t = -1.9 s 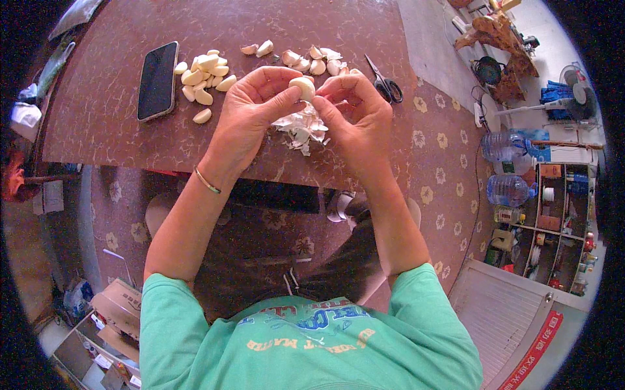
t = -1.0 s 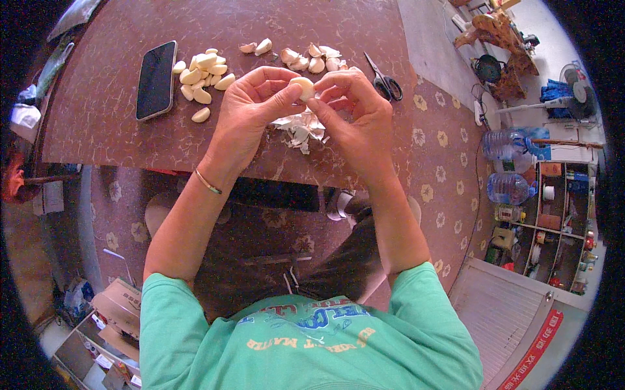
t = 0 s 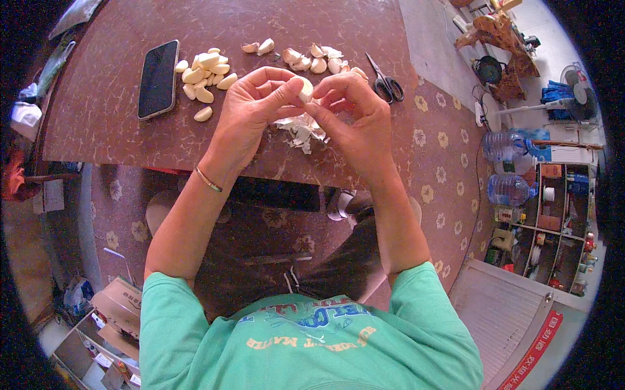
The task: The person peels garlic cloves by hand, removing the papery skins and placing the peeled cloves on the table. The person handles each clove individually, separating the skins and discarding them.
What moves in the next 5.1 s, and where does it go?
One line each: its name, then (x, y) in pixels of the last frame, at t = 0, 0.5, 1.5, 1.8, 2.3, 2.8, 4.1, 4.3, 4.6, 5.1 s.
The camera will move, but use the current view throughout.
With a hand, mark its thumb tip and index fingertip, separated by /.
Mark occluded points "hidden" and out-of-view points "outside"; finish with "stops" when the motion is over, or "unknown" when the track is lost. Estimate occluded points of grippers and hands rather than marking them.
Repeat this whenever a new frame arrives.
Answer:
large pale garlic clove: (305, 89) (304, 91) (302, 88) (306, 93) (304, 85) (303, 87) (240, 64) (233, 62) hidden hidden
small garlic clove: (250, 48) (250, 48) (250, 48) (250, 48) (250, 48) (250, 48) (250, 48) (250, 48) (270, 55) (313, 74)
left hand: (295, 82)/(300, 81) (293, 82)/(300, 83) (301, 83)/(298, 80) (305, 89)/(300, 84) (296, 85)/(294, 76) (292, 84)/(299, 77) (242, 54)/(232, 51) (235, 51)/(228, 45) (244, 49)/(243, 46) (307, 81)/(303, 67)
right hand: (308, 105)/(315, 93) (308, 105)/(316, 96) (314, 98)/(318, 102) (315, 97)/(319, 103) (310, 98)/(319, 91) (310, 96)/(317, 93) (331, 74)/(337, 88) (358, 66)/(362, 72) (384, 65)/(380, 76) (337, 89)/(338, 87)

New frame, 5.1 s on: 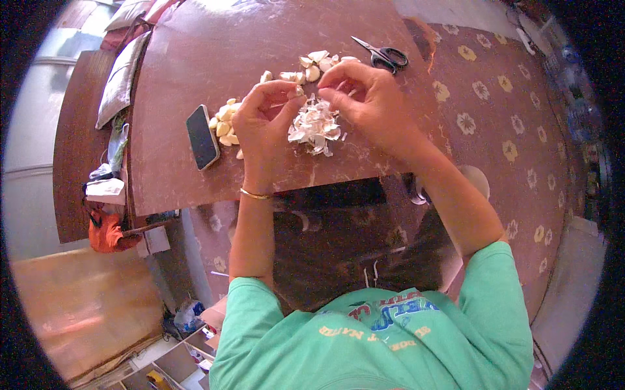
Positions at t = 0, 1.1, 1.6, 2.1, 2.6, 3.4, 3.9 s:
small garlic clove: (297, 91) (311, 108) (308, 104) (316, 110) stops
left hand: (300, 96)/(292, 87) (310, 112)/(300, 108) (309, 108)/(300, 105) (311, 114)/(308, 111) (313, 115)/(306, 109) (313, 118)/(309, 108) (314, 120)/(312, 109)
right hand: (323, 93)/(327, 89) (318, 105)/(316, 106) (319, 104)/(321, 104) (322, 112)/(322, 111) (321, 114)/(322, 118) (319, 113)/(320, 111) (320, 116)/(324, 113)

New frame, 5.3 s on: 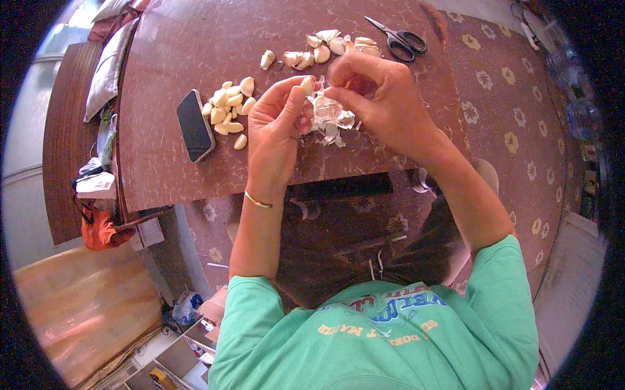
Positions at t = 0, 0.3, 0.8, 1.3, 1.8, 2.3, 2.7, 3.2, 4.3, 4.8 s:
small garlic clove: (308, 86) (316, 91) (319, 91) (317, 96) (318, 97) (321, 95) (302, 87) (315, 92) (301, 85) (315, 90)
left hand: (298, 85)/(309, 78) (305, 91)/(316, 80) (310, 97)/(320, 86) (304, 92)/(313, 83) (309, 93)/(315, 86) (314, 96)/(319, 87) (291, 87)/(301, 79) (301, 92)/(308, 80) (289, 86)/(294, 77) (311, 89)/(310, 78)

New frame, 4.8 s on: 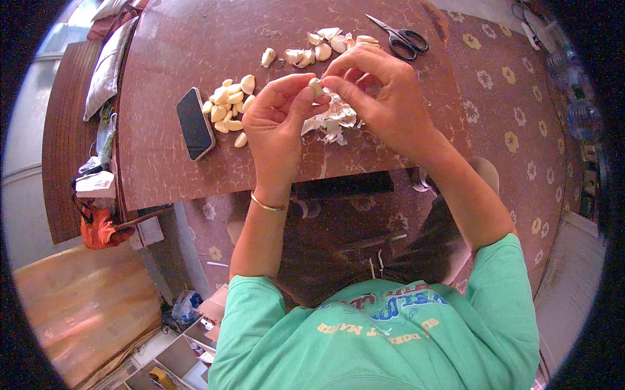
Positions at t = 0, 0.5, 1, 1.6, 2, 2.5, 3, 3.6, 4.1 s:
small garlic clove: (315, 88) (324, 89) (305, 83) (311, 87) (311, 87) (314, 91) (305, 86) (302, 89) (311, 97)
left hand: (312, 87)/(311, 76) (319, 92)/(318, 79) (302, 86)/(300, 74) (305, 89)/(307, 76) (304, 90)/(303, 73) (318, 93)/(306, 76) (307, 90)/(296, 82) (295, 90)/(298, 77) (307, 97)/(305, 86)
right hand: (331, 83)/(333, 79) (328, 82)/(332, 81) (326, 86)/(331, 82) (324, 93)/(330, 94) (326, 91)/(329, 94) (331, 81)/(340, 80) (348, 70)/(356, 72) (331, 80)/(338, 74) (322, 83)/(330, 86)

